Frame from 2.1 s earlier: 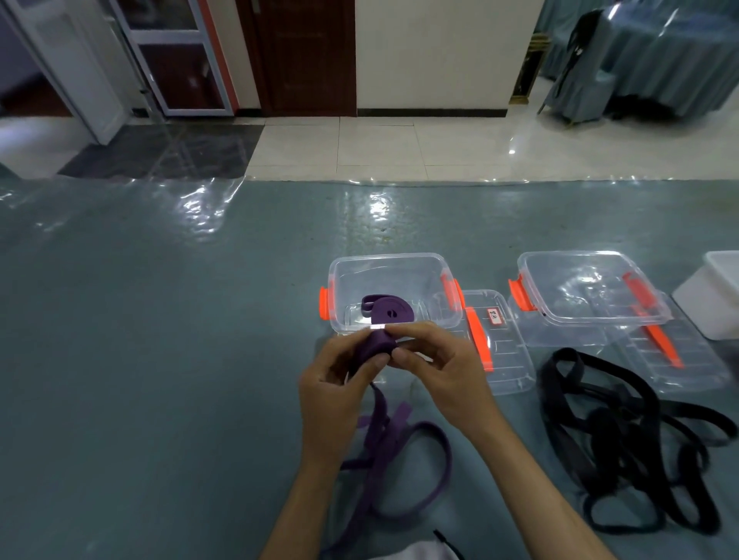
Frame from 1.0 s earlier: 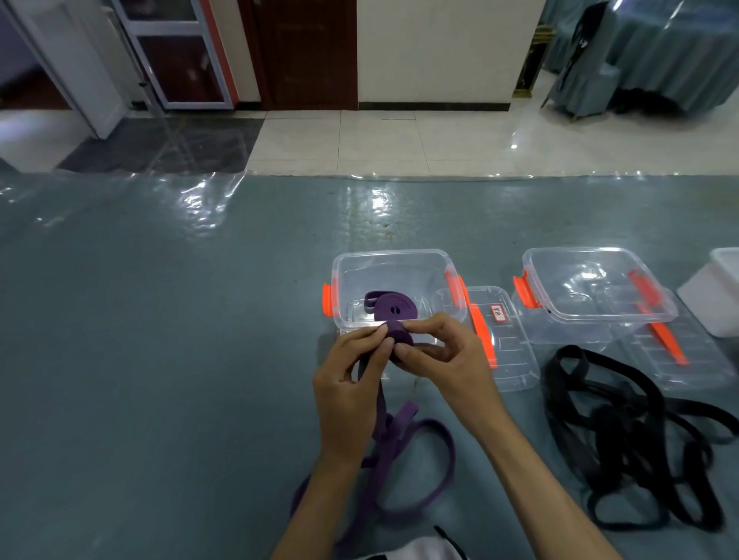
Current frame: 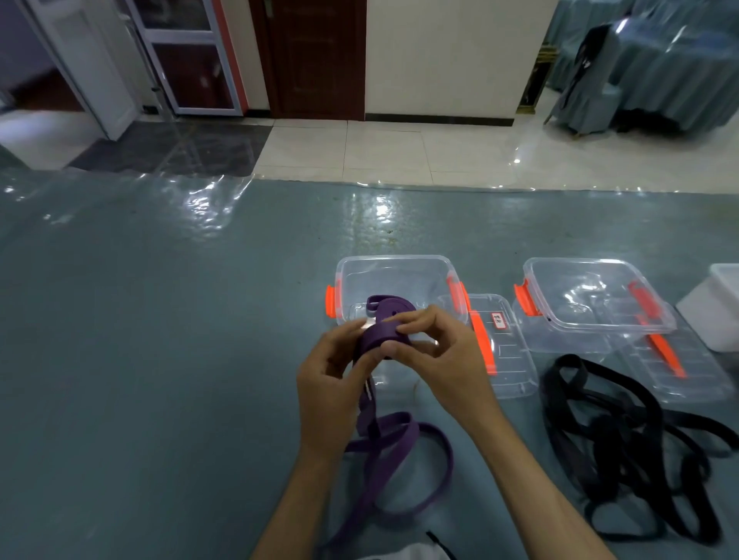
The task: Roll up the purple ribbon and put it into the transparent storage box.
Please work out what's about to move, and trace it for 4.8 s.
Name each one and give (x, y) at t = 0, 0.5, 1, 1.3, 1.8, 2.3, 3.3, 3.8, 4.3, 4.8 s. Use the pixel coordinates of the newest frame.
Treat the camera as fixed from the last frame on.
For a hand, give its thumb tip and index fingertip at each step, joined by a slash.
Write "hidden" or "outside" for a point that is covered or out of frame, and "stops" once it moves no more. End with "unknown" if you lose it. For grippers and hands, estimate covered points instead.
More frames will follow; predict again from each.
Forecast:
purple ribbon: (381, 341) (382, 354) (396, 370) (389, 375) (390, 346) (392, 319) (403, 314) (416, 289) (421, 315) (420, 324)
left hand: (379, 350)/(363, 324) (375, 362)/(354, 341) (387, 380)/(378, 357) (380, 383)/(365, 362) (377, 355)/(368, 338) (380, 330)/(370, 311) (398, 319)/(390, 304) (415, 301)/(409, 264) (402, 318)/(406, 282) (406, 341)/(395, 301)
right hand: (389, 343)/(398, 329) (394, 356)/(403, 334) (413, 376)/(418, 348) (406, 372)/(415, 358) (410, 347)/(410, 328) (403, 320)/(416, 311) (409, 317)/(423, 298) (435, 286)/(440, 265) (432, 308)/(441, 290) (428, 314)/(433, 297)

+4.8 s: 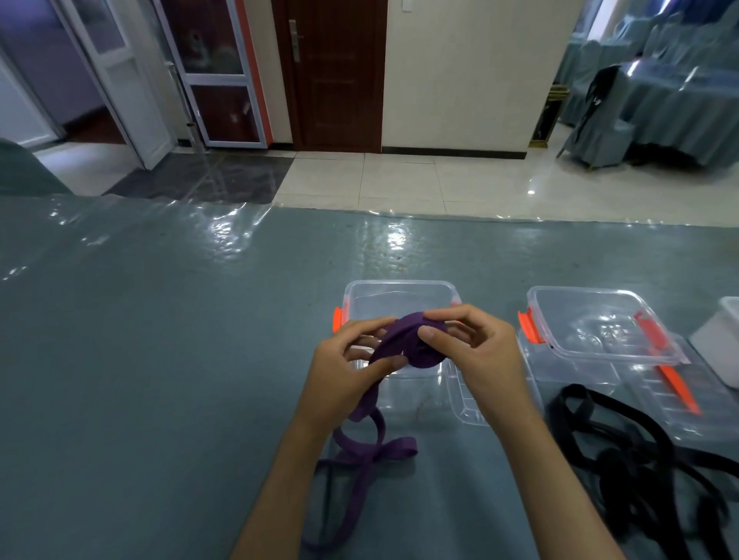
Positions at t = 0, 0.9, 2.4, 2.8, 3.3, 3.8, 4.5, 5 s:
purple ribbon: (415, 342) (396, 328) (397, 364) (407, 370) (399, 333) (414, 325) (406, 331) (410, 341)
left hand: (402, 358)/(393, 320) (384, 347)/(386, 307) (395, 381)/(386, 342) (400, 379)/(394, 348) (396, 345)/(382, 303) (412, 338)/(403, 304) (388, 332)/(383, 303) (400, 351)/(390, 320)
right hand: (422, 332)/(426, 317) (394, 320)/(397, 306) (409, 361)/(412, 349) (415, 376)/(424, 355) (413, 341)/(423, 325) (424, 329)/(434, 310) (421, 323)/(433, 317) (415, 340)/(420, 320)

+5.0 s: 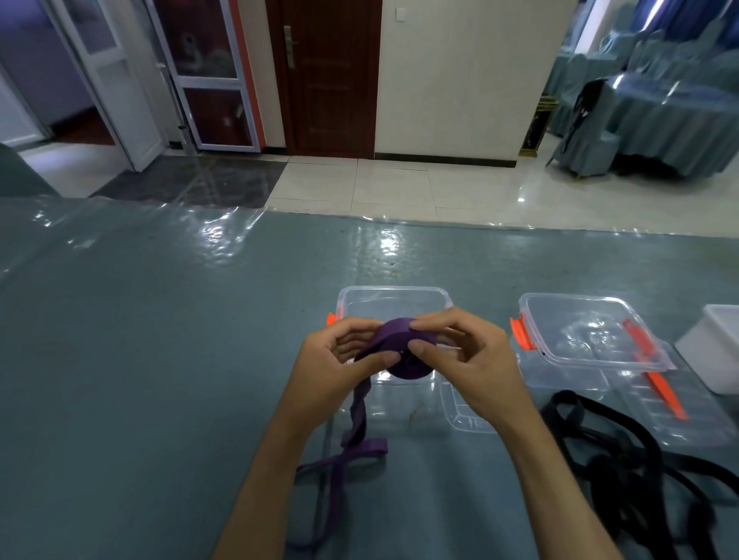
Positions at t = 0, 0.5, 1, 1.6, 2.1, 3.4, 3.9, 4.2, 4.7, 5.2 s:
purple ribbon: (405, 349) (424, 332) (434, 322) (444, 316) (440, 312) (433, 321) (399, 352) (391, 346) (396, 348) (408, 336)
left hand: (396, 358)/(385, 327) (393, 361)/(388, 324) (369, 359)/(359, 346) (383, 380)/(386, 378) (390, 359)/(382, 333) (385, 347)/(357, 368) (389, 355)/(371, 325) (381, 345)/(379, 324) (386, 354)/(385, 317) (394, 348)/(373, 330)
right hand: (411, 347)/(416, 328) (441, 320)/(450, 304) (442, 312)/(451, 301) (452, 305)/(461, 297) (454, 302)/(464, 292) (447, 315)/(455, 302) (409, 344)/(429, 342) (404, 332)/(398, 314) (406, 336)/(404, 315) (411, 330)/(419, 308)

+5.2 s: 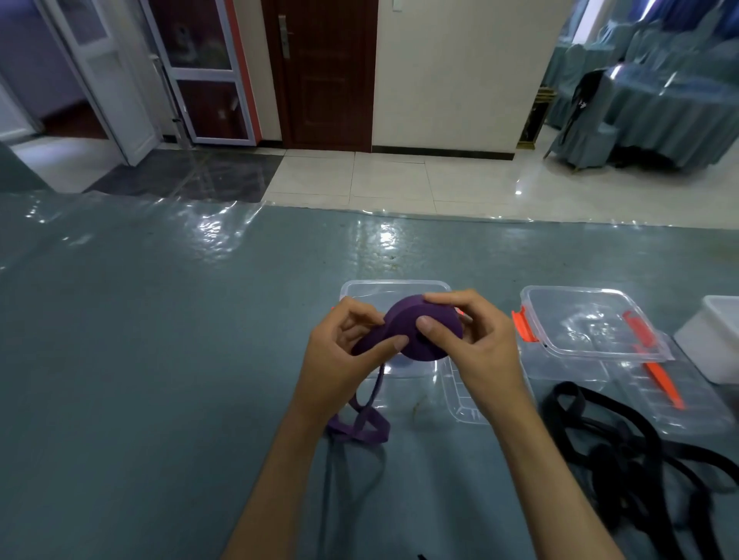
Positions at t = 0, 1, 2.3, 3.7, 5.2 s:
purple ribbon: (417, 329) (416, 342) (422, 337) (418, 330) (413, 353)
left hand: (403, 342)/(382, 323) (408, 336)/(396, 313) (410, 334)/(399, 305) (395, 341)/(391, 306) (393, 346)/(388, 322)
right hand: (420, 323)/(428, 301) (427, 328)/(441, 316) (432, 315)/(440, 301) (427, 323)/(440, 298) (423, 338)/(432, 320)

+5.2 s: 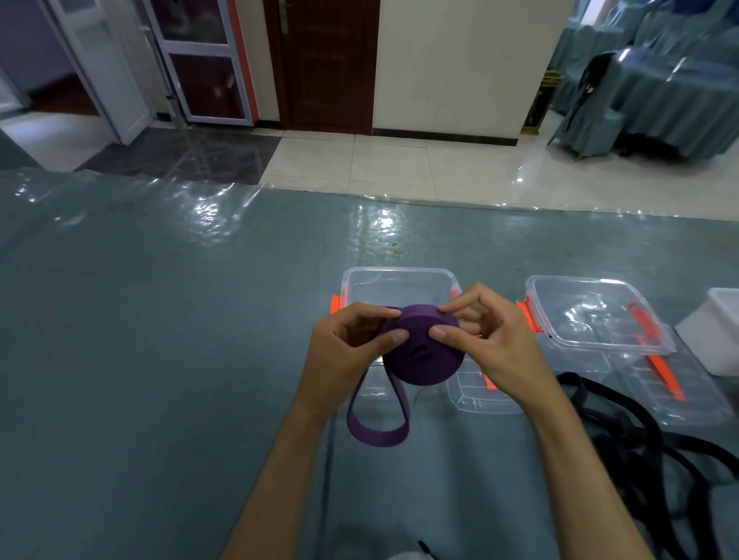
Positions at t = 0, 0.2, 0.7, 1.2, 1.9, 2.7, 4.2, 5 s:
purple ribbon: (421, 345) (421, 346) (408, 369) (421, 379) (432, 375) (429, 340) (399, 318) (400, 320)
left hand: (400, 337)/(395, 313) (394, 344)/(393, 310) (392, 349)/(391, 328) (397, 365)/(393, 340) (397, 366)/(397, 338) (393, 348)/(381, 334) (387, 315)/(382, 303) (390, 316)/(390, 314)
right hand: (433, 330)/(442, 311) (437, 332)/(433, 305) (427, 363)/(416, 322) (428, 357)/(422, 313) (432, 348)/(440, 334) (445, 319)/(459, 319) (409, 324)/(410, 327) (453, 331)/(449, 320)

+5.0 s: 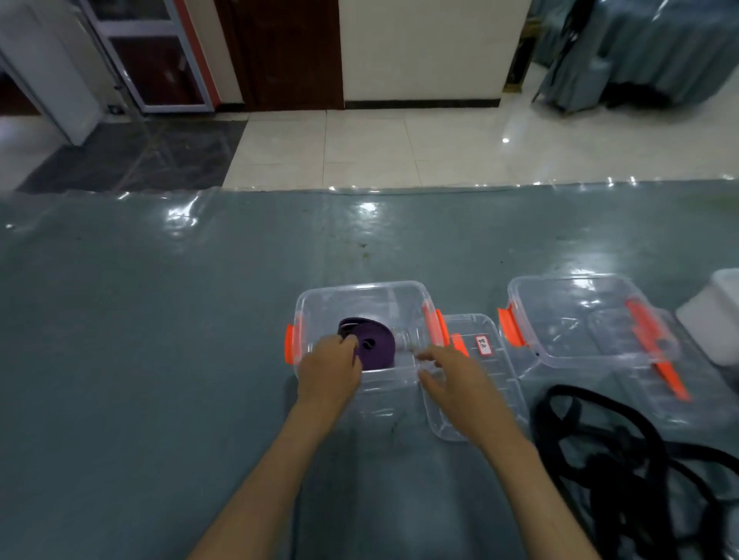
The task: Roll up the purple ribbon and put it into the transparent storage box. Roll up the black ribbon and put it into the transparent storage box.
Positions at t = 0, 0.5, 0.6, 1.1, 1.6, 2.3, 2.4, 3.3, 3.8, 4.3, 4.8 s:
black ribbon: (624, 476) (624, 476) (624, 476) (586, 481) (628, 480) (656, 484) (656, 480) (682, 477) (673, 472) (697, 480) (716, 484)
left hand: (351, 353)/(351, 349) (418, 480)/(420, 476) (434, 500)/(440, 490) (583, 521)/(575, 510) (735, 515)/(708, 441) outside/(725, 403) outside/(722, 399) outside outside outside outside
right hand: (421, 373)/(416, 358) (527, 515)/(522, 497) (554, 523)/(549, 507) (658, 521)/(655, 500) (732, 499)/(719, 464) outside outside outside outside outside outside

